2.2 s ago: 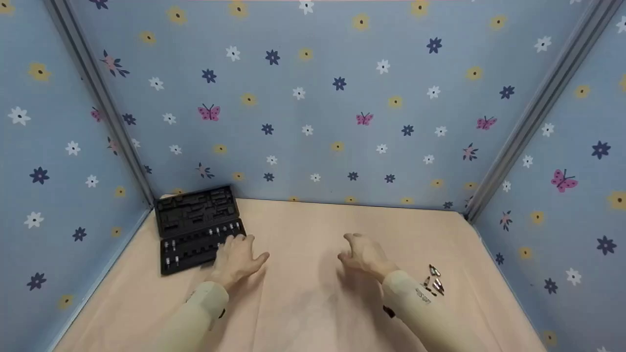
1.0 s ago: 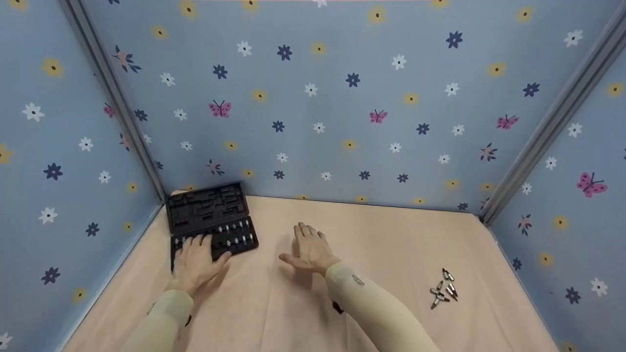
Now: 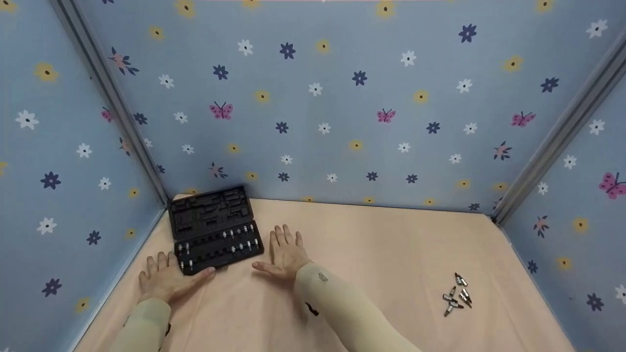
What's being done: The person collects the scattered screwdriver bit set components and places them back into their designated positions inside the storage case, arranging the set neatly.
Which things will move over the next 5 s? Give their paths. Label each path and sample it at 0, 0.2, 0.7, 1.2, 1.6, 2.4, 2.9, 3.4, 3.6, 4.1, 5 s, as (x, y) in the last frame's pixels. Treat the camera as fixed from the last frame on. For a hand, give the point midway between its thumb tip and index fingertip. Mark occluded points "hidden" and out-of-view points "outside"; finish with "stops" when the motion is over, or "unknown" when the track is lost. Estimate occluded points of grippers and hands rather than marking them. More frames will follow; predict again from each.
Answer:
black plastic bit storage case: (215, 231) (215, 231) (215, 230) (215, 230) (219, 233) (238, 238) (249, 239) (258, 241) (261, 241) (271, 242) (293, 247)
left hand: (182, 256) (181, 256) (181, 253) (183, 253) (185, 257) (204, 262) (215, 263) (223, 263) (226, 263) (236, 262) (256, 264)
right hand: (256, 241) (252, 241) (251, 238) (251, 239) (252, 243) (270, 252) (282, 255) (295, 253) (298, 253) (308, 255) (330, 266)

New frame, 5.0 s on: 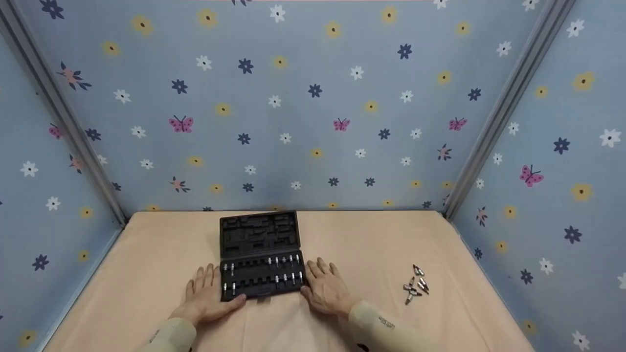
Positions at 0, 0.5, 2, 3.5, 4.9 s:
black plastic bit storage case: (261, 255) (274, 259) (288, 261) stops
right hand: (298, 270) (310, 277) (329, 288) (411, 274) (413, 276)

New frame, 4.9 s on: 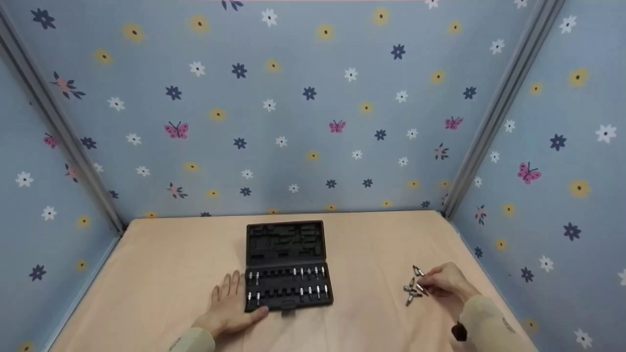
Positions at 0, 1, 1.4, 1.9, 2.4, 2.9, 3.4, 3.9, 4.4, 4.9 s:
silver screwdriver bit socket: (424, 284) (424, 282) (427, 279) (422, 273) (411, 266) (395, 265) (373, 263) (345, 262) (325, 261) (308, 261)
right hand: (413, 277) (414, 278) (417, 275) (416, 268) (401, 261) (386, 259) (363, 257) (336, 257) (318, 257) (299, 257)

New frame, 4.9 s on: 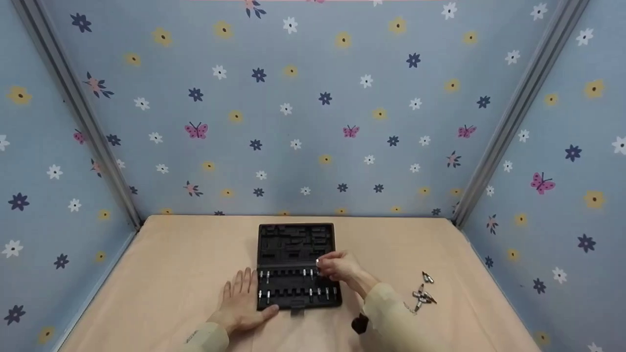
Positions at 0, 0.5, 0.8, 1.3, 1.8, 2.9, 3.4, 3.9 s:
silver screwdriver bit socket: (319, 262) (305, 264) (296, 265) (286, 267) (281, 269) stops
right hand: (309, 258) (296, 260) (287, 261) (279, 263) (274, 266) stops

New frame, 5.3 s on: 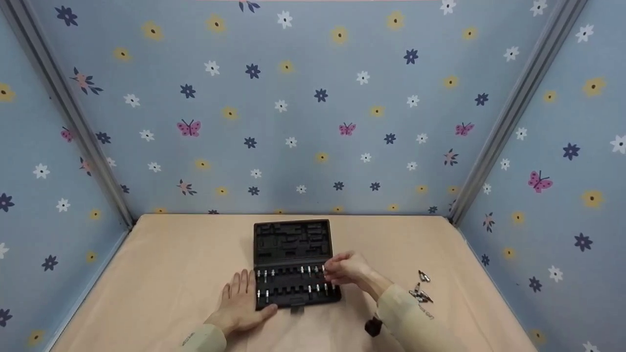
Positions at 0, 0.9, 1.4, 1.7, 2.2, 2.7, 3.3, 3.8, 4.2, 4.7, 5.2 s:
silver screwdriver bit socket: (426, 278) (426, 278) (426, 278) (426, 278) (426, 278) (426, 278) (427, 277) (426, 275) (430, 272) (430, 268) (432, 263)
right hand: (317, 262) (362, 260) (396, 260) (415, 264) (423, 268) (422, 273) (419, 276) (421, 275) (425, 270) (425, 262) (426, 257)

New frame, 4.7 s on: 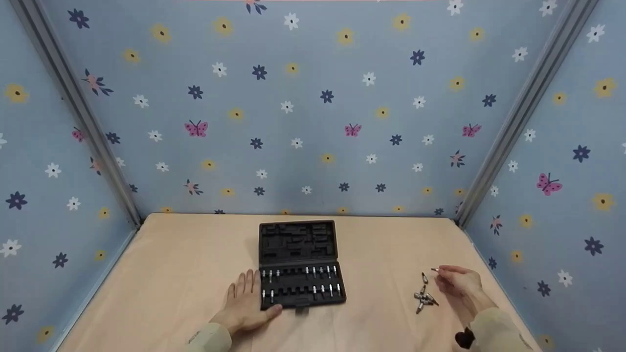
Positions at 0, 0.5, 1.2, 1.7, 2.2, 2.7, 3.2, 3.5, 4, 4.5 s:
silver screwdriver bit socket: (436, 270) (438, 265) (423, 259) (401, 256) (375, 253) (347, 253) (326, 254) (316, 258) (295, 268) (290, 270)
right hand: (431, 264) (432, 259) (413, 254) (393, 250) (366, 248) (340, 248) (318, 249) (307, 253) (286, 264) (282, 265)

